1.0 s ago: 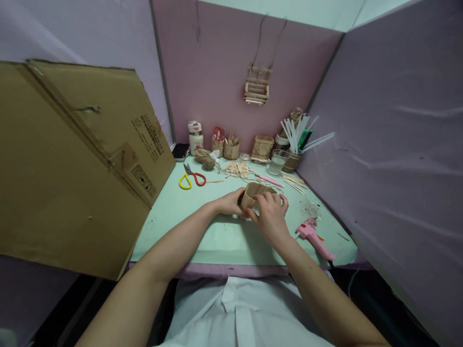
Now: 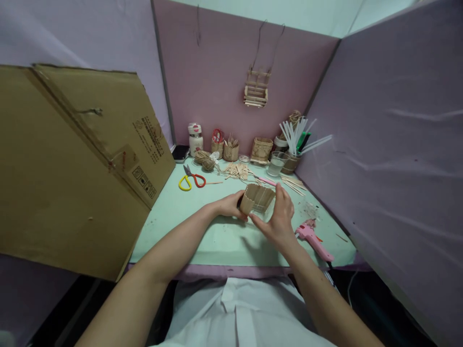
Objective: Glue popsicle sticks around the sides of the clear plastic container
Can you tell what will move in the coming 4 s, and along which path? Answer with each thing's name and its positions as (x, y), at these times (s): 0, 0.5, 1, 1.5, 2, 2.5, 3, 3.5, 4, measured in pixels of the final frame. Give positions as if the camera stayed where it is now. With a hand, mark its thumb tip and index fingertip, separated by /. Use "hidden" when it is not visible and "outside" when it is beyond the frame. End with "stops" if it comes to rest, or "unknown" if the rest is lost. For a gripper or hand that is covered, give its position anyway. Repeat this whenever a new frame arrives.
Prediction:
clear plastic container partly covered with popsicle sticks: (258, 201) (258, 206) (257, 208) (252, 208) stops
wooden popsicle stick: hidden hidden hidden hidden hidden hidden (294, 185) (290, 197) (258, 244)
left hand: (247, 221)/(252, 194) (244, 221)/(254, 199) (241, 209)/(246, 197) (233, 178)/(245, 184) (229, 177)/(241, 183) (231, 178)/(241, 184) (232, 180)/(242, 185) (230, 187)/(229, 184) (258, 249)/(263, 246)
right hand: (252, 212)/(277, 184) (256, 218)/(281, 190) (251, 223)/(282, 197) (253, 227)/(267, 202) (270, 224)/(271, 205) (303, 184)/(305, 184) (295, 186)/(298, 184) (309, 196)/(303, 199) (261, 246)/(262, 252)

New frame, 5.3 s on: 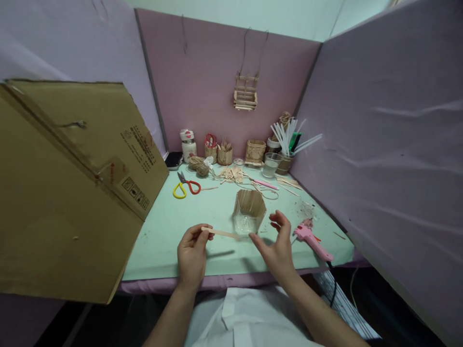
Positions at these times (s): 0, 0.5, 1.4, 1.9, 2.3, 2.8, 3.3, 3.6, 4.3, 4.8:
pink hot glue gun: (310, 240) (310, 240) (309, 236) (325, 227) (261, 254) (251, 252) (250, 251) (250, 251) (253, 250) (256, 248)
left hand: (207, 229)/(205, 227) (202, 230)/(201, 228) (210, 233)/(208, 230) (213, 236)/(211, 233) (210, 243)/(210, 241) stops
right hand: (252, 232)/(274, 211) (252, 225)/(272, 200) (304, 241)/(312, 238) (322, 235)/(310, 230) (269, 258)/(255, 263) (257, 254)/(244, 264) (255, 254)/(242, 263) (256, 254)/(242, 263) (258, 252)/(247, 261) (261, 250)/(250, 258)

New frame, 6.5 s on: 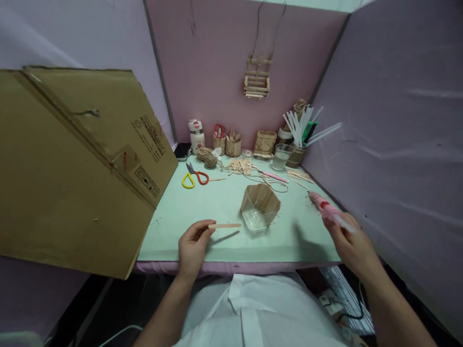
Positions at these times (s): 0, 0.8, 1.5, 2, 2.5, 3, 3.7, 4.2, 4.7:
wooden popsicle stick: (225, 226) (236, 235) (260, 233) (258, 233) (260, 219) (253, 214) (251, 212) stops
left hand: (213, 227)/(212, 223) (232, 238)/(237, 229) (241, 216)/(256, 191) (240, 225)/(258, 203) unknown

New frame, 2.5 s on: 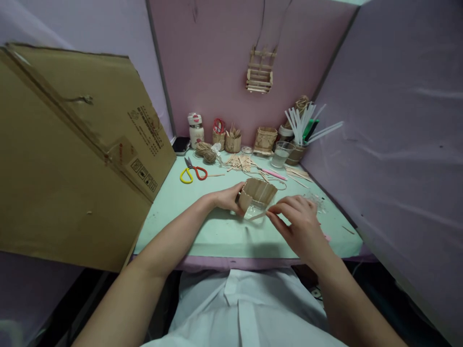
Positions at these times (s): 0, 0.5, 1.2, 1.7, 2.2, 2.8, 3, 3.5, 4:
wooden popsicle stick: (258, 216) (251, 211) (250, 209) (250, 207) (250, 206) (249, 206) (250, 206) hidden hidden
right hand: (268, 212)/(269, 216) (259, 203)/(259, 207) (255, 202)/(257, 205) (255, 200)/(258, 203) (256, 198)/(258, 202) (255, 199)/(257, 201) (254, 201)/(256, 201) (255, 209)/(261, 189) (252, 217)/(283, 192)

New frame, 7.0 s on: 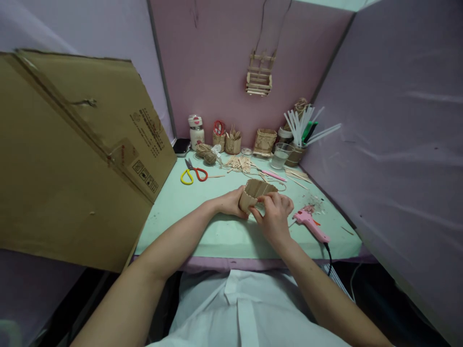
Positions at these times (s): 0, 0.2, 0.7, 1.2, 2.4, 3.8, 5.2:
right hand: (254, 204)/(257, 201) (254, 204)/(257, 200) (256, 206)/(258, 201) (255, 205)/(258, 202) (257, 208)/(268, 188) (273, 212)/(281, 191) (264, 220)/(272, 197)

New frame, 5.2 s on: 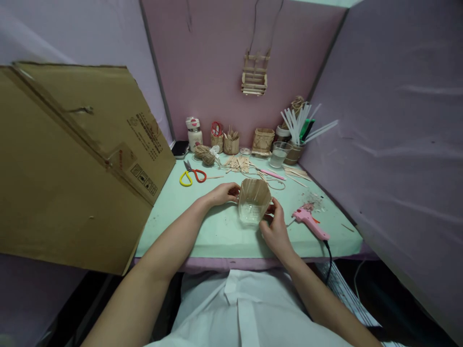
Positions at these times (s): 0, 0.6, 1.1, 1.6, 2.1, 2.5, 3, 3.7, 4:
left hand: (239, 202)/(241, 194) (239, 195)/(240, 189) (239, 194)/(237, 195) (240, 194)/(239, 197) (240, 195)/(240, 198) (239, 198)/(239, 199) (240, 197)/(239, 200) (245, 193)/(238, 200) (242, 190)/(237, 196)
right hand: (263, 220)/(270, 196) (272, 216)/(273, 198) (259, 187)/(250, 193) (253, 192)/(246, 200) (250, 193)/(245, 201) (252, 193)/(244, 201) (253, 193)/(245, 201) (250, 190)/(246, 196) (254, 187)/(248, 191)

